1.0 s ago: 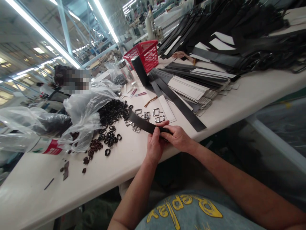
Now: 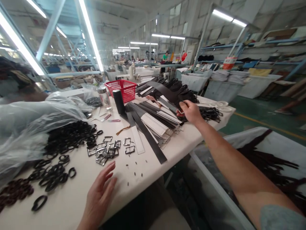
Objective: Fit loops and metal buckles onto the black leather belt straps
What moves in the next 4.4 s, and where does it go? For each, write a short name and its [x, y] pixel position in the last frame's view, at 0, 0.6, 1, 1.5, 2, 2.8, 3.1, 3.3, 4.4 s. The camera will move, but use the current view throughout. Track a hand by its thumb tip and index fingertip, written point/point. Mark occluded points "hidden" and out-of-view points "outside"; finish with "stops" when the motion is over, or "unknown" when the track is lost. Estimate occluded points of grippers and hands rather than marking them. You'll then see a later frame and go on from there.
black leather strap: [134, 130] [134, 130] [133, 128] [133, 128] [137, 128] [123, 162] [127, 198] [135, 196] [133, 211]
left hand: [116, 176]/[116, 164] [115, 174]/[118, 166] [116, 174]/[120, 168] [118, 175]/[122, 168] [118, 174]/[122, 168] [96, 151]/[98, 154] [104, 195]/[105, 193] [118, 201]/[120, 197] [120, 216]/[125, 209]
right hand: [179, 103]/[178, 105] [141, 133]/[144, 128] [132, 138]/[139, 134] [129, 137]/[132, 133] [129, 138]/[132, 133] [157, 175]/[148, 168] [158, 187]/[152, 177] [130, 207]/[130, 186] [125, 210]/[126, 215]

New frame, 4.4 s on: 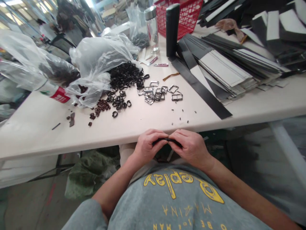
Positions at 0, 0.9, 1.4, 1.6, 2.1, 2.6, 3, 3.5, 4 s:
black leather strap: [178, 144] [196, 131] [195, 124] [190, 118] [188, 127] [193, 133] [189, 131] stops
small black belt loop: hidden [129, 104] [141, 101] [157, 111] [163, 113] [169, 120] [176, 124] [177, 128] [183, 128]
left hand: [167, 142]/[171, 139] [127, 107]/[133, 107] [141, 102]/[141, 104] [157, 108]/[154, 111] [163, 110]/[160, 110] [169, 111]/[174, 115] [173, 118]/[183, 114] [173, 121]/[176, 118] [175, 119]/[170, 116]
right hand: [171, 140]/[171, 143] [190, 130]/[188, 128] [185, 122]/[185, 122] [182, 115]/[182, 116] [179, 123]/[178, 125] [182, 128]/[181, 128] [181, 127]/[179, 126] [182, 131]/[180, 131] [177, 129]/[178, 123]

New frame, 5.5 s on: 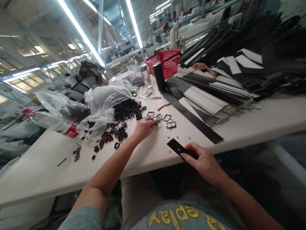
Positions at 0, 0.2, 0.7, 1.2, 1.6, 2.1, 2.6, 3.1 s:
black leather strap: [191, 155] [191, 154] [191, 145] [186, 155] [184, 155] [183, 156] [177, 159] [177, 158]
metal buckle: [157, 121] [156, 125] [170, 136] [170, 146] [174, 148] [175, 149] [165, 144] [170, 148]
left hand: [155, 126]/[157, 126] [156, 124]/[156, 125] [166, 135]/[165, 133] [165, 140]/[164, 142] [169, 146]/[168, 146] [172, 153]/[170, 150] [161, 145]/[160, 143] [167, 149]/[167, 146]
right hand: [182, 153]/[185, 154] [182, 151]/[183, 153] [183, 141]/[180, 137] [176, 154]/[172, 153] [172, 155]/[172, 153] [173, 154]/[176, 157] [174, 159]/[173, 161] [174, 158]/[173, 158]

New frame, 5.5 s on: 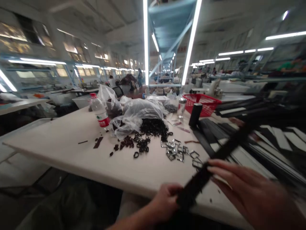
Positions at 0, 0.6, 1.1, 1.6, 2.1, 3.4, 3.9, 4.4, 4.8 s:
black leather strap: [227, 148] [190, 159] [190, 156] [191, 155] [190, 156] [194, 157] stops
small black belt loop: [241, 134] [190, 159] [189, 152] [190, 151] [189, 154] [194, 154] stops
small black belt loop: hidden hidden hidden [135, 155] [162, 156] [197, 170] [196, 170] [197, 172] [196, 173]
left hand: [186, 195]/[187, 197] [195, 188]/[195, 187] [195, 191]/[195, 189] [138, 155]/[137, 155] [162, 156]/[163, 158] [197, 174]/[192, 167] [196, 174]/[192, 167] [196, 175]/[197, 175] [195, 175]/[192, 167]
right hand: [211, 179]/[204, 169] [192, 180]/[185, 178] [191, 176]/[189, 177] [194, 175]/[193, 176] [194, 177]/[196, 182] [197, 175]/[197, 178] [196, 177]/[197, 181] stops

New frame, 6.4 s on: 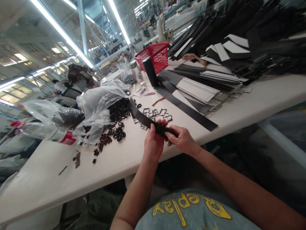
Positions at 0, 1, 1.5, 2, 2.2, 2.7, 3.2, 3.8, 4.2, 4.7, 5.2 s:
black leather strap: [145, 120] [147, 124] [221, 16] hidden hidden hidden hidden hidden hidden hidden hidden
black leather strap: [184, 109] [184, 109] [184, 109] [184, 109] [184, 109] [180, 109] [179, 139] [176, 147] [179, 150] [180, 146] [186, 133]
left hand: [151, 122]/[159, 121] [172, 132]/[169, 124] [156, 135]/[150, 126] [156, 134]/[152, 125] [156, 134]/[153, 125] [154, 133]/[152, 126] [146, 138]/[147, 132] [159, 147]/[159, 141] [166, 150]/[167, 146] [168, 148]/[169, 150] [154, 148]/[159, 153]
right hand: [165, 134]/[167, 136] [175, 126]/[169, 129] [262, 20]/[248, 36] [178, 103]/[180, 102] [173, 105]/[177, 102] [171, 104]/[173, 107] [188, 135]/[185, 134] [166, 151]/[165, 144] [170, 149]/[172, 151] [174, 144]/[175, 146] [176, 133]/[178, 134]

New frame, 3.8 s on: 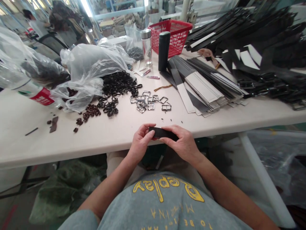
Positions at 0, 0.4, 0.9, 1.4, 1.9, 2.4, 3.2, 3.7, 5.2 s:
black leather strap: [170, 135] [171, 138] [174, 135] [181, 125] [179, 126] stops
small black belt loop: hidden hidden hidden hidden hidden hidden hidden [109, 114] [115, 117]
left hand: [155, 131]/[155, 126] [161, 135]/[163, 132] [166, 133]/[165, 136] [150, 131]/[153, 136] [111, 118]/[112, 118] [109, 112]/[110, 111] [107, 116]/[106, 113] [110, 118]/[111, 111] [114, 120]/[115, 115]
right hand: [160, 136]/[160, 129] [163, 135]/[164, 138] [169, 132]/[169, 134] [173, 122]/[173, 124] stops

